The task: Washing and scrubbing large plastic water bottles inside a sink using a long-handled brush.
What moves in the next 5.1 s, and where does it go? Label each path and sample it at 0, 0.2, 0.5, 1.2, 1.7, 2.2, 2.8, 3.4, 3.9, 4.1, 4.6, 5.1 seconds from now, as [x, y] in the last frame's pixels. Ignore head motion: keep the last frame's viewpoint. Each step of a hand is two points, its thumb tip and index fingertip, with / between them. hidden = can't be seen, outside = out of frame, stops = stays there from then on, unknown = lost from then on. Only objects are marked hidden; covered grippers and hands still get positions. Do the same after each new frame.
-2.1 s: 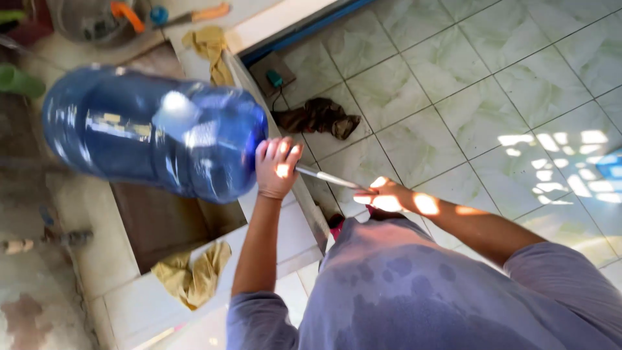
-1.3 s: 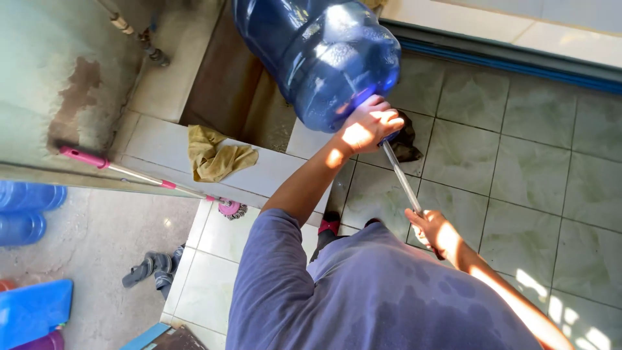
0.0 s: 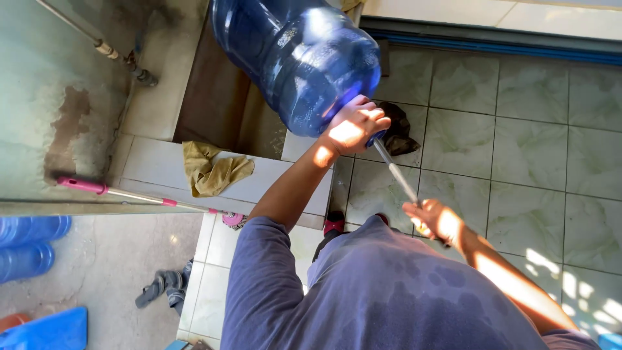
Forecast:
large blue water bottle: [294, 51] [297, 50] [299, 51] [295, 58] [296, 57] [313, 57] [299, 6] [326, 18] [333, 17] [330, 23] [309, 33] [325, 11]
long metal-handled bottle brush: [377, 144] [382, 145] [388, 140] [384, 141] [433, 130] [445, 115] [400, 78] [415, 17] [412, 36] [410, 40] [408, 37] [442, 5]
left hand: [368, 136]/[383, 129] [371, 137]/[387, 128] [372, 135]/[387, 128] [377, 126]/[396, 110] [382, 130]/[398, 110] [393, 107]/[406, 92] [390, 41]/[396, 9] [411, 13]/outside [424, 18]/outside [421, 15]/[422, 4] [403, 38]/[405, 19] [415, 25]/[421, 2]
right hand: [409, 206]/[419, 218] [424, 193]/[437, 205] [441, 185]/[449, 193] [419, 200]/[436, 217] [502, 157]/[506, 172] [518, 131]/[517, 129] [467, 109]/[480, 114] outside [473, 14]/[487, 15] [472, 28]/[486, 28] [466, 37]/[480, 38] outside

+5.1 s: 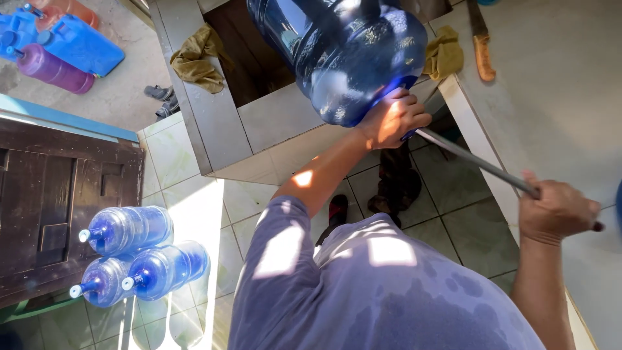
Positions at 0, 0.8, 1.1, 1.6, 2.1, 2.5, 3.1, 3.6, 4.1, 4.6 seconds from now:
large blue water bottle: [340, 44] [335, 40] [322, 42] [316, 43] [316, 50] [314, 53] [305, 56] [305, 57] [295, 62] [312, 62]
long metal-handled bottle brush: [457, 151] [435, 146] [439, 157] [428, 154] [420, 155] [420, 149] [407, 157] [411, 156] [403, 159] [413, 154]
left hand: [401, 136]/[418, 125] [408, 122]/[421, 109] [406, 115]/[428, 90] [398, 118]/[405, 107] [392, 132]/[403, 120] [399, 133]/[408, 119] [391, 127]/[401, 118] [384, 131]/[396, 119] [392, 131]/[400, 123] [385, 137]/[396, 127]
right hand: [517, 182]/[525, 198] [477, 202]/[492, 220] [469, 210]/[482, 229] [461, 204]/[471, 223] [451, 199]/[461, 215] [451, 199]/[464, 215] [434, 214]/[450, 233] [441, 204]/[456, 222] [431, 205]/[444, 217] [440, 199]/[455, 216]

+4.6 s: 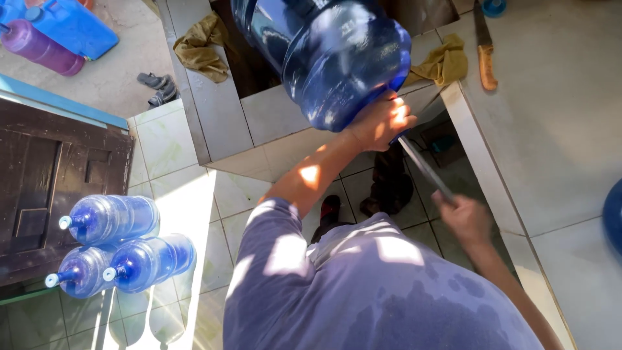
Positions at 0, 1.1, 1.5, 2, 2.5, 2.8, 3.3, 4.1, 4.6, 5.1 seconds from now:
large blue water bottle: [323, 52] [327, 51] [319, 51] [329, 50] [328, 45] [330, 37] [321, 37] [320, 41] [302, 52] [327, 46]
long metal-handled bottle brush: [413, 154] [405, 158] [405, 154] [414, 145] [412, 140] [419, 138] [418, 135] [412, 142] [404, 154] [405, 145]
left hand: [389, 134]/[402, 124] [402, 132]/[411, 124] [391, 129]/[402, 118] [391, 133]/[407, 120] [394, 131]/[406, 120] [400, 122]/[426, 89] [385, 118]/[401, 106] [390, 121]/[402, 112] [392, 116]/[398, 112] [385, 131]/[401, 118]
right hand: [436, 199]/[449, 216] [425, 207]/[432, 214] [426, 203]/[435, 220] [449, 188]/[459, 206] [445, 191]/[456, 209] [442, 191]/[455, 208] [456, 177]/[467, 195] [438, 192]/[450, 204] [437, 205]/[450, 223] [432, 201]/[446, 218]

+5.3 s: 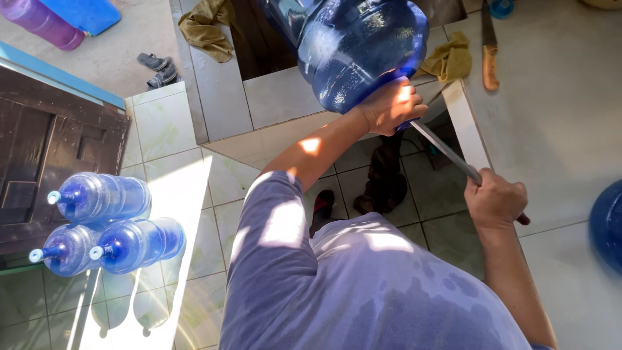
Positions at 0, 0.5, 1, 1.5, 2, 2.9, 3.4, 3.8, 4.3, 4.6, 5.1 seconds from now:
large blue water bottle: [343, 34] [354, 29] [347, 35] [349, 34] [324, 31] [333, 34] [344, 36] [348, 36] [347, 35] [349, 32] [351, 26]
long metal-handled bottle brush: [426, 132] [417, 134] [429, 141] [424, 144] [420, 147] [417, 150] [448, 144] [409, 148] [407, 152] [451, 148] [427, 150]
left hand: [396, 125]/[415, 114] [411, 118]/[430, 101] [397, 127]/[415, 111] [397, 128]/[414, 113] [394, 116]/[410, 100] [395, 120]/[424, 101] [391, 127]/[413, 116] [390, 130]/[407, 120] [393, 129]/[412, 120] [395, 121]/[417, 109] [403, 111]/[420, 97]
right hand: [468, 172]/[477, 187] [436, 188]/[445, 205] [461, 186]/[474, 201] [453, 195]/[460, 212] [440, 200]/[450, 217] [440, 201]/[449, 216] [499, 175]/[503, 190] [422, 201]/[430, 217] [417, 202]/[425, 221] [508, 191]/[513, 208] [447, 213]/[455, 229]

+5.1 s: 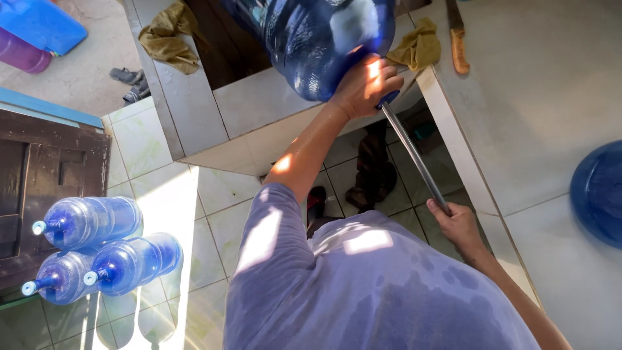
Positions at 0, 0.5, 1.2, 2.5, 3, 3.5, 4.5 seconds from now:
large blue water bottle: [313, 27] [340, 19] [343, 38] [343, 31] [326, 46] [335, 52] [325, 58]
long metal-handled bottle brush: [406, 142] [426, 131] [424, 140] [505, 77] [445, 127] [439, 145] [486, 100]
left hand: [377, 107]/[391, 91] [391, 92]/[422, 70] [414, 87]/[416, 72] [417, 70]/[425, 55] [405, 81]/[416, 69] [398, 101]/[416, 64] [395, 90]/[403, 76]
right hand: [432, 203]/[442, 218] [449, 192]/[462, 214] [452, 207]/[460, 226] [573, 148]/[589, 157] [491, 190]/[499, 207] [480, 203]/[488, 227] [615, 123]/[611, 145]

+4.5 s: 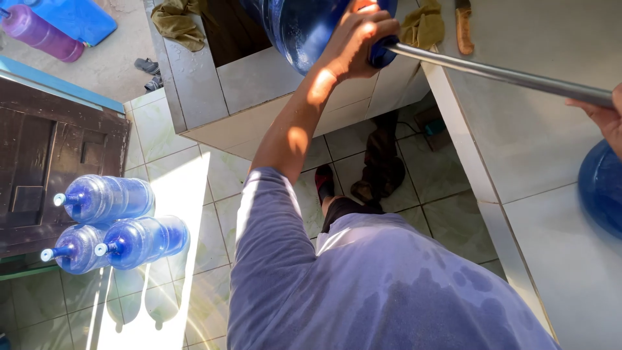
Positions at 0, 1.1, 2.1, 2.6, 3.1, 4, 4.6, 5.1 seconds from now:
large blue water bottle: [313, 19] [289, 17] [303, 10] [307, 8] outside [283, 15] [288, 20] [279, 5]
long metal-handled bottle brush: [481, 71] [445, 84] [446, 61] [430, 83] [427, 92] [425, 87] [424, 84] [410, 108]
left hand: [384, 55]/[390, 39] [381, 46]/[383, 27] [377, 34]/[377, 17] [378, 33]/[378, 11] [392, 25]/outside [363, 42]/[363, 19] [363, 54]/[363, 35] [364, 53]/[369, 17]
right hand: [614, 90]/[610, 116] [512, 128]/[533, 158] [506, 121]/[546, 133] [477, 140]/[498, 158] [467, 150]/[478, 180] unknown

